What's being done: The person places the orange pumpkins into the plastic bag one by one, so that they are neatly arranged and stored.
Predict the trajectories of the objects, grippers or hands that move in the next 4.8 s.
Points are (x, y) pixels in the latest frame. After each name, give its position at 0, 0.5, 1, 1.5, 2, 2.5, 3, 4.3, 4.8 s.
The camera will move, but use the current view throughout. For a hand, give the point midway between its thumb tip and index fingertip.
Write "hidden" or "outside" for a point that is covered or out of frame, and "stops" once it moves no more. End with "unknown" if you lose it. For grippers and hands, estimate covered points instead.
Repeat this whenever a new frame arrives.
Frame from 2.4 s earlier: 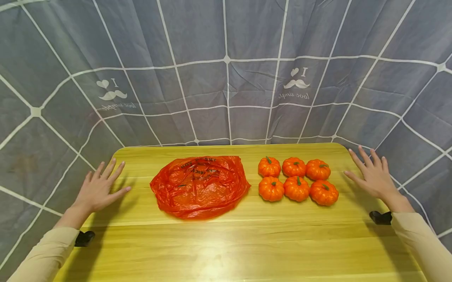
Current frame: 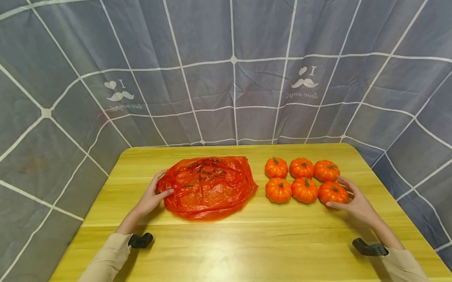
small orange pumpkin: (333, 194) (333, 194) (333, 194) (335, 194) (336, 189) (329, 182) (305, 173) (233, 175) (210, 173)
right hand: (332, 190) (331, 192) (331, 194) (333, 193) (334, 189) (325, 182) (302, 174) (228, 174) (205, 173)

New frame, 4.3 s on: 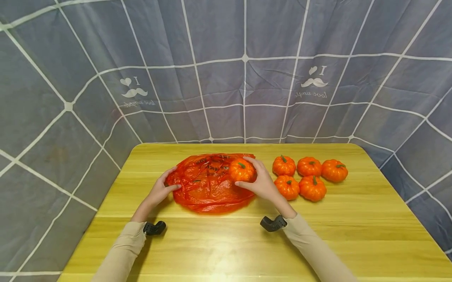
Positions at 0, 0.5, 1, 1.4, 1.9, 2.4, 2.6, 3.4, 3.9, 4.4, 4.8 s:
small orange pumpkin: (242, 171) (220, 169) (205, 165) (196, 165) (191, 169) stops
right hand: (237, 170) (215, 169) (201, 165) (192, 164) (188, 168) (187, 169) (187, 169) (194, 165) (209, 160) (232, 157) (252, 157)

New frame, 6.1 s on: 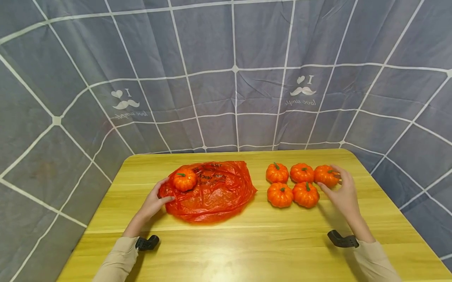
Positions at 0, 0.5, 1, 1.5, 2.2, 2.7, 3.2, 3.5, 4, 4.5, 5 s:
small orange pumpkin: (326, 176) (326, 176) (326, 176) (327, 175) (327, 175) (330, 175) (329, 169) (322, 166) (301, 163) (275, 155) (246, 151)
right hand: (324, 175) (331, 174) (328, 173) (327, 174) (326, 174) (329, 173) (328, 167) (319, 165) (298, 162) (273, 154) (244, 149)

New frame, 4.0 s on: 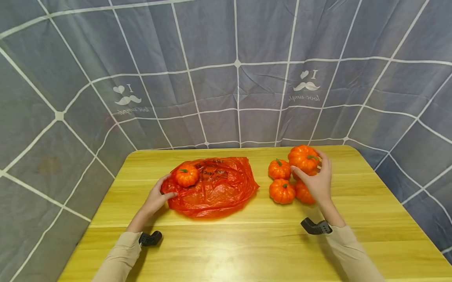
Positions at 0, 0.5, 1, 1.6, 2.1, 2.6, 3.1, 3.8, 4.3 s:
small orange pumpkin: (304, 159) (278, 151) (249, 147) (220, 156) (213, 163) (210, 169) (208, 173) stops
right hand: (301, 158) (275, 150) (247, 146) (217, 155) (210, 162) (207, 169) (206, 172) (207, 169) (224, 163)

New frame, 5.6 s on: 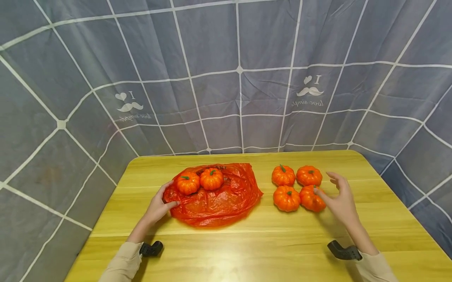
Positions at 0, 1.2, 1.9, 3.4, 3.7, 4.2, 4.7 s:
small orange pumpkin: (312, 199) (313, 197) (318, 195) (265, 177) (252, 175) (236, 174) (234, 173)
right hand: (319, 182) (311, 195) (316, 192) (261, 177) (248, 175) (232, 173) (231, 173)

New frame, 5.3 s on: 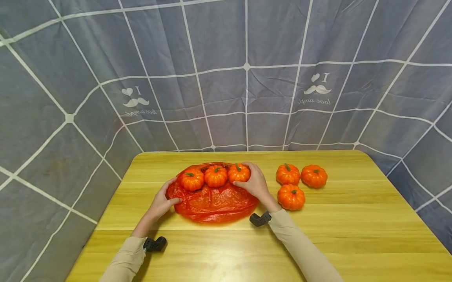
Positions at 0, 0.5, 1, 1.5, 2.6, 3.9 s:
right hand: (236, 173) (235, 174) (235, 173) (243, 171) (308, 172) (332, 177)

